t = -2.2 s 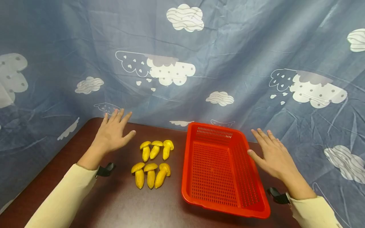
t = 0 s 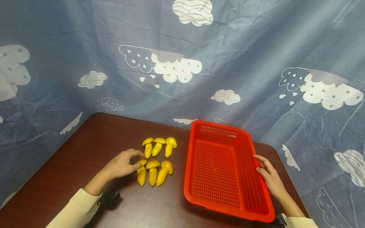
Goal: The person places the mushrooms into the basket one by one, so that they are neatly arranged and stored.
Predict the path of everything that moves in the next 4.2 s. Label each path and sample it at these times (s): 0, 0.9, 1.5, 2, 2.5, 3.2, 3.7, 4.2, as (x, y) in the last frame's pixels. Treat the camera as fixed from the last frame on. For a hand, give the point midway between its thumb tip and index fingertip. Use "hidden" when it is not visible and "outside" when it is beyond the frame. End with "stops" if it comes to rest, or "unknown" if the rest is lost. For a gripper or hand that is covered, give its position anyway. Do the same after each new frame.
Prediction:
yellow toy mushroom: (141, 173) (141, 173) (140, 172) (142, 165) (154, 155) (178, 141) (197, 136) (208, 139)
left hand: (149, 163) (150, 165) (149, 163) (150, 155) (162, 144) (187, 131) (207, 127) (219, 131)

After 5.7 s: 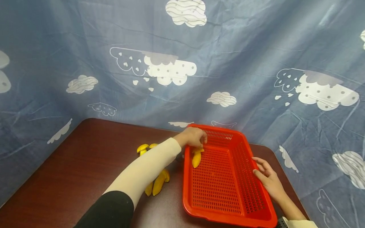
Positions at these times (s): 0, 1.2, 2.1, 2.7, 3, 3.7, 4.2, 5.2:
left hand: (211, 146) (208, 150) (212, 141) (202, 143) (193, 152) (170, 164) (160, 172) (158, 173)

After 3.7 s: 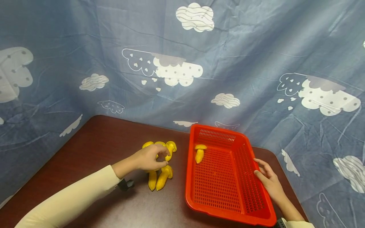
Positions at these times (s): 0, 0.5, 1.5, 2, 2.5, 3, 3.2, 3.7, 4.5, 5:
yellow toy mushroom: (152, 178) (152, 178) (152, 178) (152, 173) (160, 164) (170, 158) (175, 155) (185, 150) (205, 148) (216, 145)
left hand: (175, 161) (166, 168) (163, 169) (164, 164) (171, 156) (181, 150) (186, 147) (198, 142) (218, 138) (228, 138)

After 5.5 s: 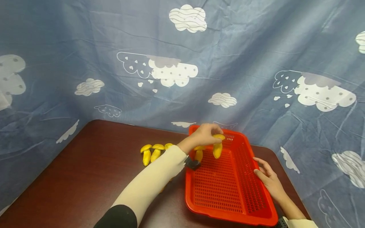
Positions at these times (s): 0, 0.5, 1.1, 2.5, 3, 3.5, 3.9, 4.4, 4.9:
yellow toy mushroom: (218, 146) (216, 151) (214, 153) (210, 151) stops
left hand: (230, 139) (227, 143) (227, 146) (222, 146) (223, 145) (228, 140) (227, 140) (218, 147) (197, 151)

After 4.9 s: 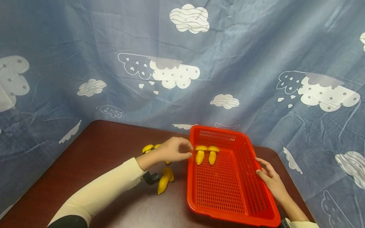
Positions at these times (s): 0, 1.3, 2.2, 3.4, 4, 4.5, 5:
yellow toy mushroom: (165, 181) (165, 181) (163, 182) (173, 160) (191, 152) (207, 152) (221, 153)
left hand: (199, 154) (182, 178) (180, 179) (190, 154) (207, 145) (225, 146) (236, 147)

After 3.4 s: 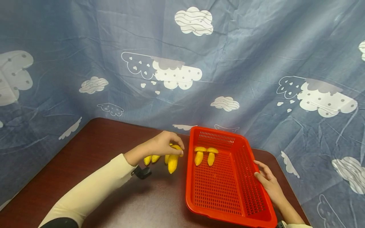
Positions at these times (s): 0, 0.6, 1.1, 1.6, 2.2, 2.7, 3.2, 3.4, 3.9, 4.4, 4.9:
yellow toy mushroom: (173, 159) (191, 151) (207, 152) (221, 154) (225, 155) (226, 157) (228, 157) (227, 157) stops
left hand: (190, 154) (207, 146) (224, 147) (236, 149) (240, 151) (241, 152) (243, 153) (242, 154) (239, 152) stops

